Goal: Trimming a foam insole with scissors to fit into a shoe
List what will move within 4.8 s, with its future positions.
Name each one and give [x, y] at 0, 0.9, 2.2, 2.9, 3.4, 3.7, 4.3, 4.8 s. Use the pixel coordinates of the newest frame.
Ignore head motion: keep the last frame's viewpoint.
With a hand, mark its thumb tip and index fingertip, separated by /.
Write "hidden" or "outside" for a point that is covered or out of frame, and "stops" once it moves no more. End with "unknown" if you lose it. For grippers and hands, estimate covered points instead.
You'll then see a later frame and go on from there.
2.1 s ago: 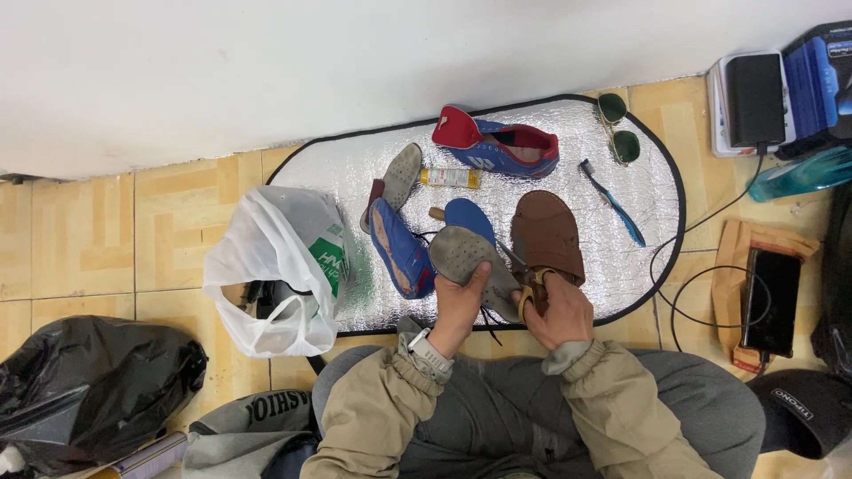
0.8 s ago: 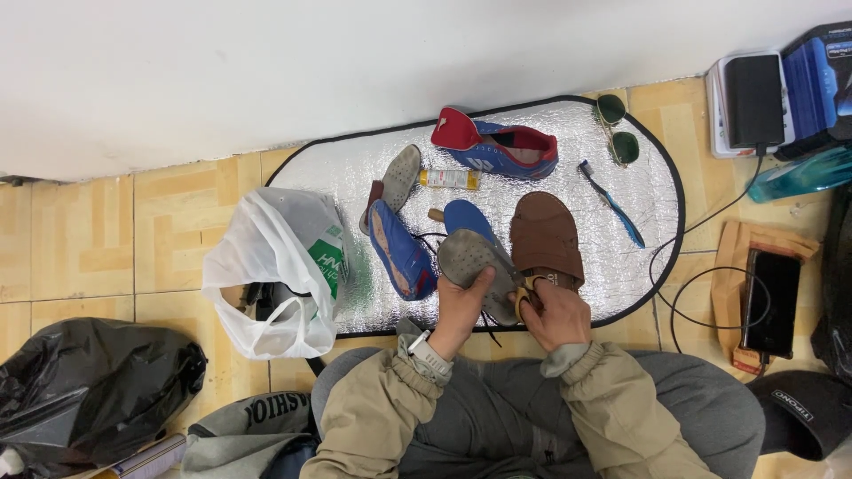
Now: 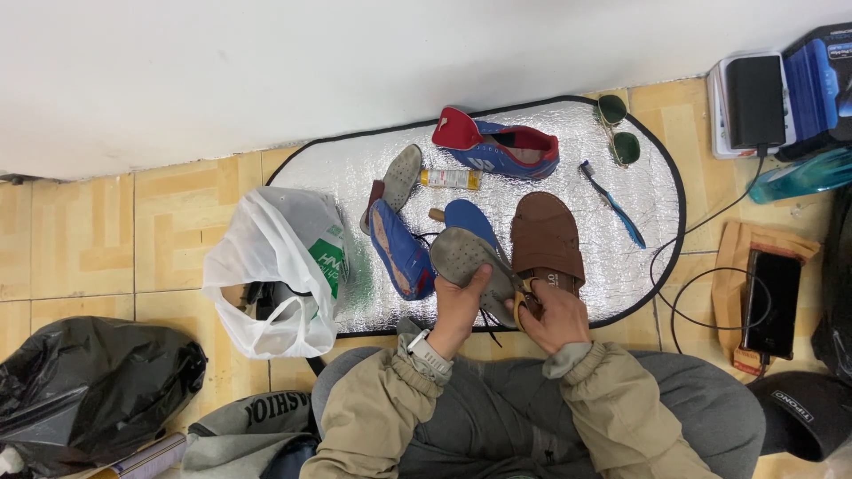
gold-handled scissors: [516, 281] [530, 269] [520, 268] [514, 268] stops

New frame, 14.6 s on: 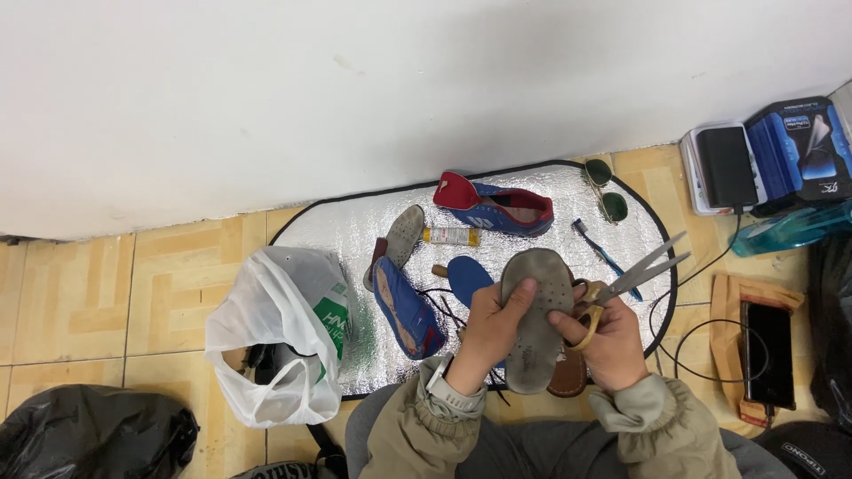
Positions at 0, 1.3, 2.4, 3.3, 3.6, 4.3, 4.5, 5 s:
gray foam insole: [537, 319] [507, 317] [529, 253] [531, 314] [523, 296] [494, 281] stops
gold-handled scissors: [618, 287] [562, 294] [647, 264] [601, 287] [621, 273] [559, 293] [555, 294] [553, 296]
left hand: [525, 281]/[534, 304] [503, 277]/[509, 282] [483, 261]/[471, 249] [542, 316]/[532, 295] [537, 299]/[526, 284] [502, 283]/[487, 261] [500, 277]/[487, 257] [501, 276]/[486, 259]
right hand: [551, 321]/[568, 302] [575, 316]/[594, 310] [594, 272]/[610, 267] [555, 305]/[574, 290] [568, 291]/[582, 281] [549, 317]/[576, 306] [555, 321]/[579, 307] [562, 324]/[578, 314]

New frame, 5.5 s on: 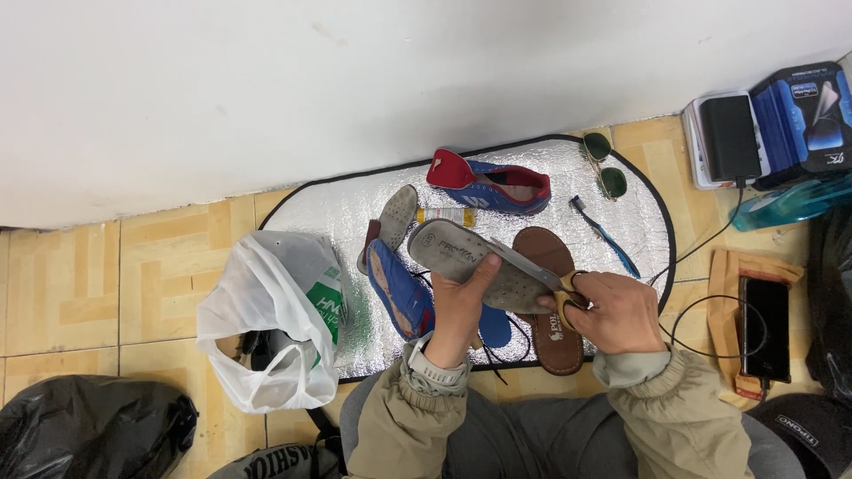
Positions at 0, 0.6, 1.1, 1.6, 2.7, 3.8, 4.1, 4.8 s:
gray foam insole: [485, 267] [486, 271] [489, 272] [489, 271] [489, 272] [489, 271] [489, 271] [490, 284]
gold-handled scissors: [551, 281] [550, 290] [549, 294] [557, 294] [541, 292] [538, 290] [540, 291] [589, 272]
left hand: [498, 258]/[481, 239] [497, 261]/[483, 244] [501, 259]/[487, 247] [503, 256]/[496, 247] stops
right hand: [567, 309]/[585, 309] [542, 317]/[576, 321] [541, 320]/[579, 327] [540, 324]/[571, 331] [527, 320]/[570, 328] [526, 321]/[565, 325] [528, 318]/[565, 325] [603, 300]/[568, 314]

